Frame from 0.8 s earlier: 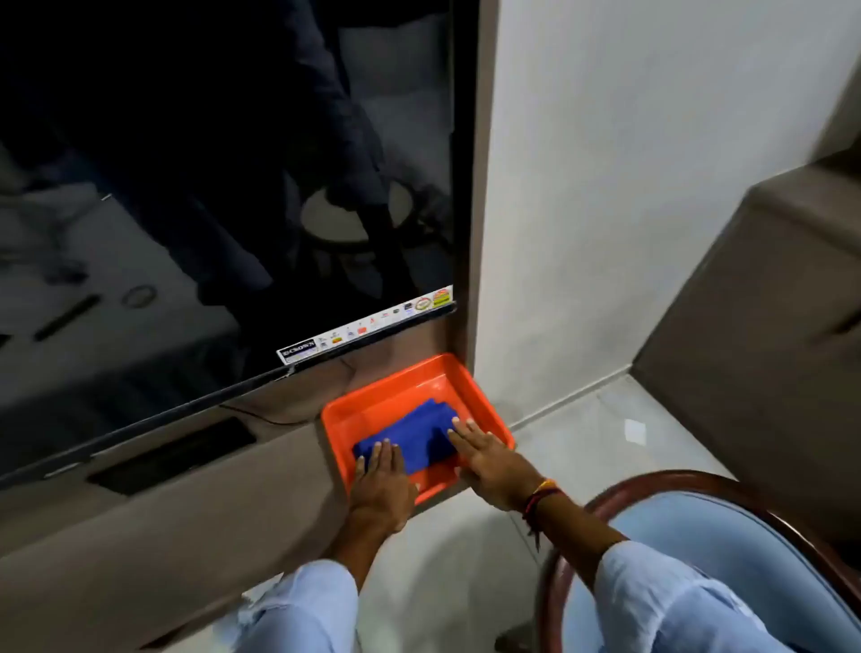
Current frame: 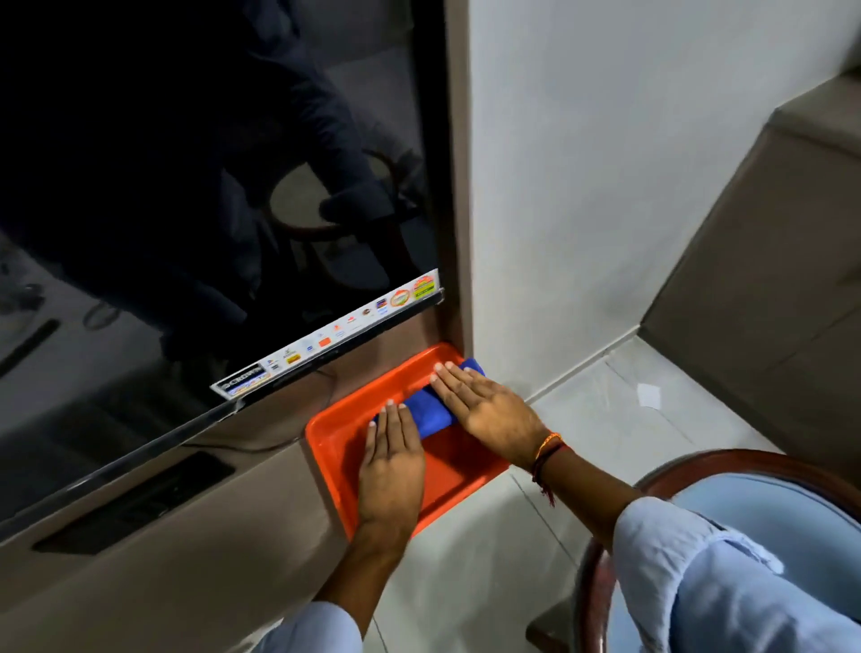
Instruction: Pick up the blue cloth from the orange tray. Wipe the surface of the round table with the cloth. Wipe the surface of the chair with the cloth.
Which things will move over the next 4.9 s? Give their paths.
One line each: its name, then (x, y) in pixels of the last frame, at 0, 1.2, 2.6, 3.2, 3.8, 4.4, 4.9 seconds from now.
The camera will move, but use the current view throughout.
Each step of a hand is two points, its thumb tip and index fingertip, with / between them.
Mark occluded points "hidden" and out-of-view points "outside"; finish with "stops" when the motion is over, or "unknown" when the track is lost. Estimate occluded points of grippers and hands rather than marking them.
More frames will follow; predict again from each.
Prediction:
blue cloth: (429, 408) outside outside outside outside outside outside
left hand: (401, 455)/(398, 431) outside outside outside outside outside outside
right hand: (465, 404)/(442, 387) outside outside outside outside outside outside

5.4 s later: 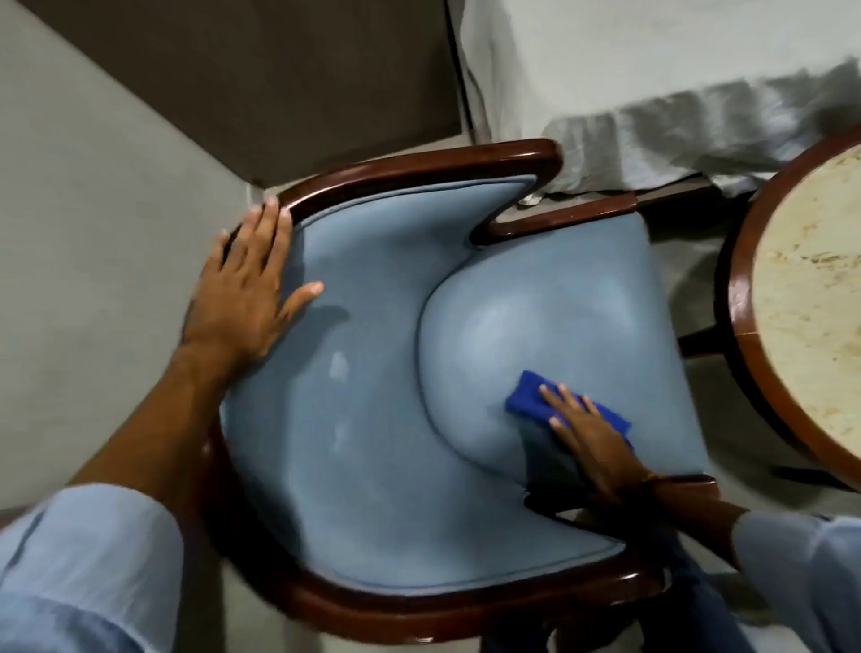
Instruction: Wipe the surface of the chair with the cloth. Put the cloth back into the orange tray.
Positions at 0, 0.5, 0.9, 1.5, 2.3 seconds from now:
blue cloth: (565, 409) (347, 392) (367, 471) (353, 441) outside
left hand: (316, 283)/(281, 215) (266, 353)/(221, 295) (263, 349)/(219, 294) (251, 347)/(220, 294) outside
right hand: (554, 426)/(543, 392) (323, 405)/(325, 358) (363, 503)/(341, 463) (347, 463)/(341, 421) outside

